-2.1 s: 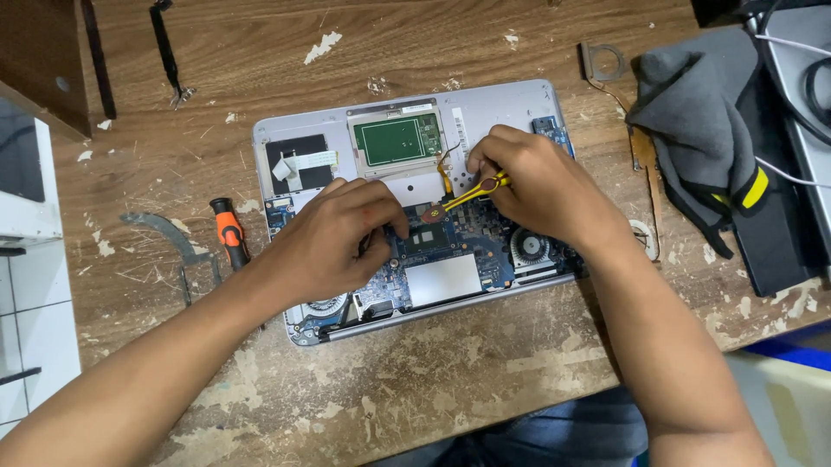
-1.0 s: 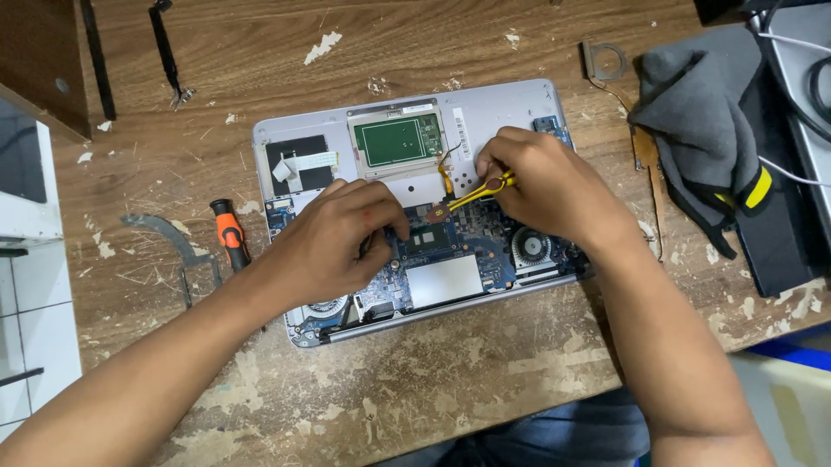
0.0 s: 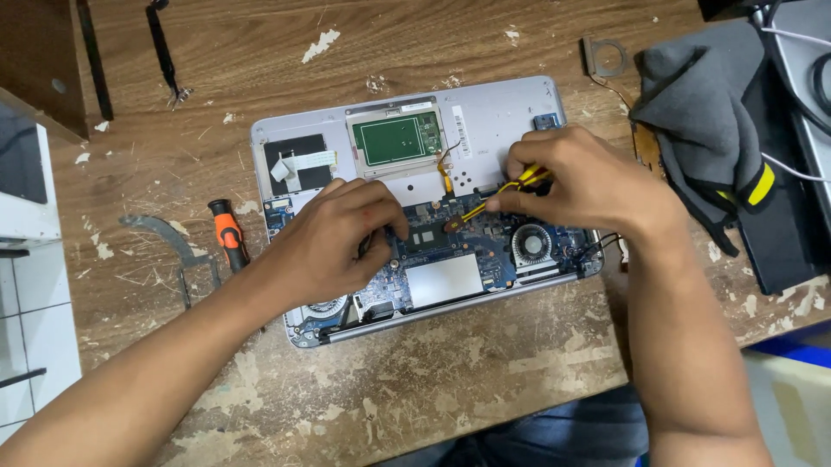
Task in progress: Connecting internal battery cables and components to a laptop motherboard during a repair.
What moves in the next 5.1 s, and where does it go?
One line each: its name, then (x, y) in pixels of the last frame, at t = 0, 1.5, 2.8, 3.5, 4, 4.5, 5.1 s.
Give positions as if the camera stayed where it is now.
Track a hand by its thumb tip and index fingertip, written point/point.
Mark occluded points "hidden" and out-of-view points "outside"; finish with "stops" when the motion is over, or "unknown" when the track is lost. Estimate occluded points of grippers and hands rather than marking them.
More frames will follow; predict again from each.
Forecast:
yellow double-pronged tool with round brown tip: (495, 200) (498, 225) (457, 220) stops
right hand: (496, 207)/(513, 194) (499, 234)/(541, 223) (451, 229)/(483, 214) (450, 226)/(484, 215) stops

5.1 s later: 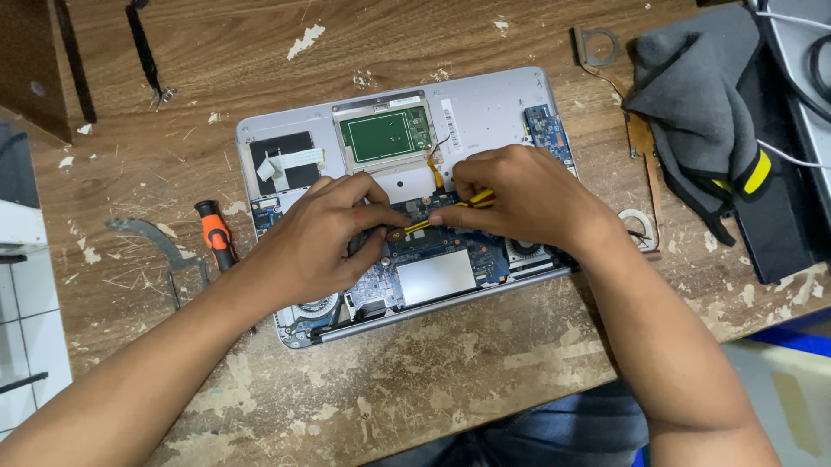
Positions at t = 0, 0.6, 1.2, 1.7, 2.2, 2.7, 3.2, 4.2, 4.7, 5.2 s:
yellow double-pronged tool with round brown tip: (443, 214) (442, 215) (442, 215) (442, 215) (443, 214) (451, 216) (460, 215) (459, 215) (462, 215) (463, 206)
right hand: (439, 218)/(477, 208) (437, 217)/(475, 209) (438, 217)/(476, 207) (437, 217)/(478, 209) (438, 221)/(476, 210) (446, 222)/(483, 215) (460, 222)/(497, 215) (455, 221)/(494, 213) (459, 222)/(495, 213) (465, 215)/(498, 202)

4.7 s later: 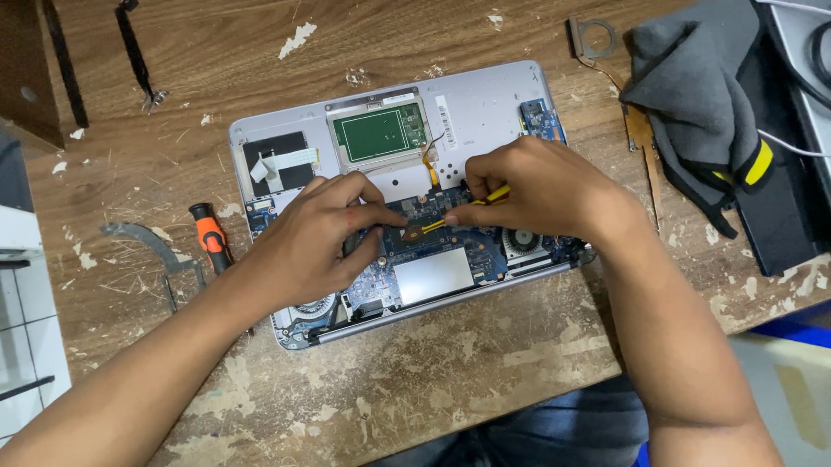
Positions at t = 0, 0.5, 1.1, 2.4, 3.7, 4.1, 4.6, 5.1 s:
left hand: (377, 232)/(397, 227) (376, 232)/(398, 227) (374, 231)/(397, 225) (376, 231)/(397, 225) (377, 231)/(399, 224) (377, 232)/(395, 231) (375, 231)/(398, 243) (373, 236)/(398, 245)

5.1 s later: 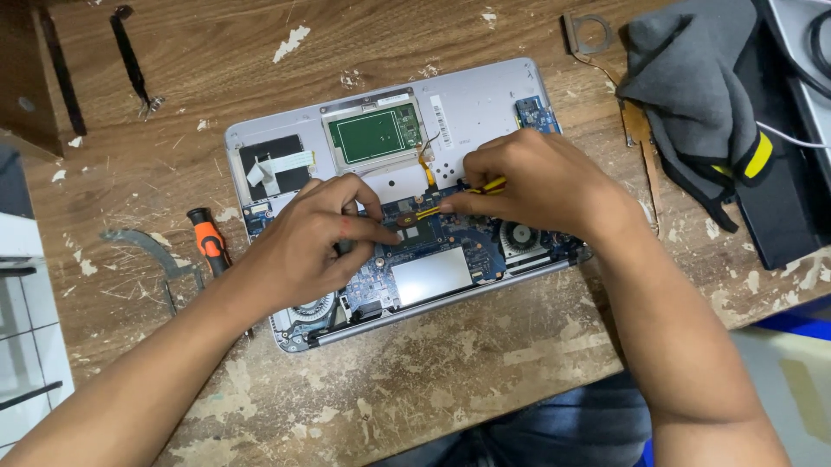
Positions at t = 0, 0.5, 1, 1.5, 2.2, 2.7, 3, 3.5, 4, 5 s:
yellow double-pronged tool with round brown tip: (452, 202) (456, 201) (469, 201) (470, 221) (445, 224) (440, 204) (453, 203) (455, 217) (443, 211) (444, 208)
left hand: (370, 237)/(395, 246) (370, 239)/(395, 247) (371, 239)/(394, 248) (373, 237)/(393, 244) (373, 231)/(394, 223) stops
right hand: (454, 208)/(493, 205) (457, 205)/(497, 204) (472, 207)/(516, 203) (473, 224)/(519, 218) (442, 230)/(479, 218) (441, 207)/(479, 200) (455, 209)/(496, 206) (457, 222)/(499, 217) (444, 216)/(482, 212) (449, 212)/(485, 207)

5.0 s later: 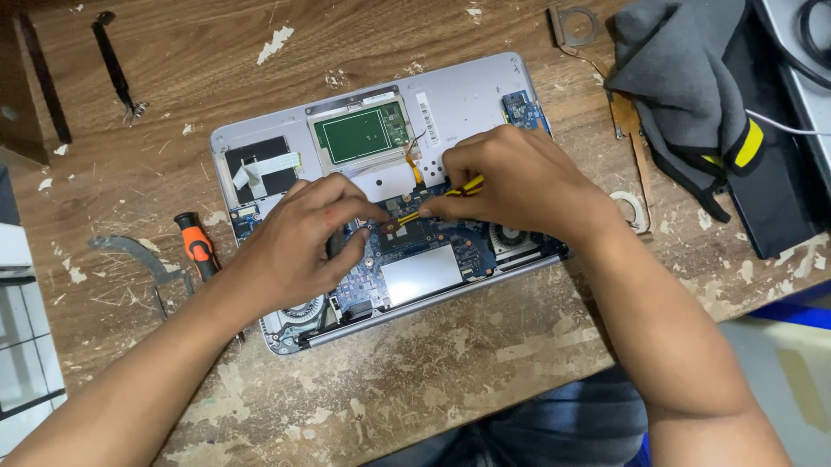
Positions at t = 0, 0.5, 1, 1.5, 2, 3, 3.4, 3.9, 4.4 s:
yellow double-pronged tool with round brown tip: (432, 205) (450, 198) (454, 215) (422, 213) (446, 204) (424, 211) (452, 203) (448, 213) (432, 205)
right hand: (437, 209)/(473, 203) (457, 205)/(498, 199) (462, 219)/(498, 212) (424, 218)/(465, 210) (452, 209)/(490, 206) (426, 217)/(464, 213) (459, 210)/(498, 206) (451, 216)/(491, 210) (434, 209)/(473, 203)

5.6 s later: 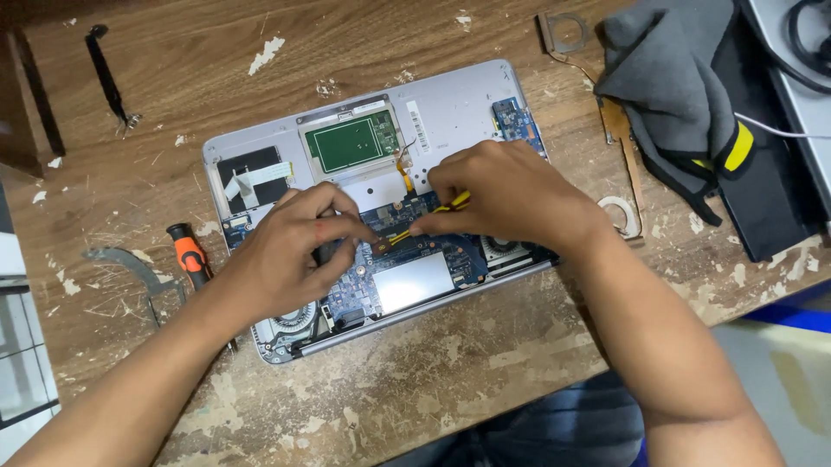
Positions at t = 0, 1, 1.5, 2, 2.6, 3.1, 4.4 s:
yellow double-pronged tool with round brown tip: (422, 223) (410, 216) (434, 207) (436, 208) (423, 210) stops
right hand: (423, 229)/(461, 217) (403, 220)/(433, 201) (432, 217)/(465, 206) (438, 216)/(462, 200) (417, 215)/(441, 204) (413, 219)/(434, 204) (412, 219)/(434, 205)

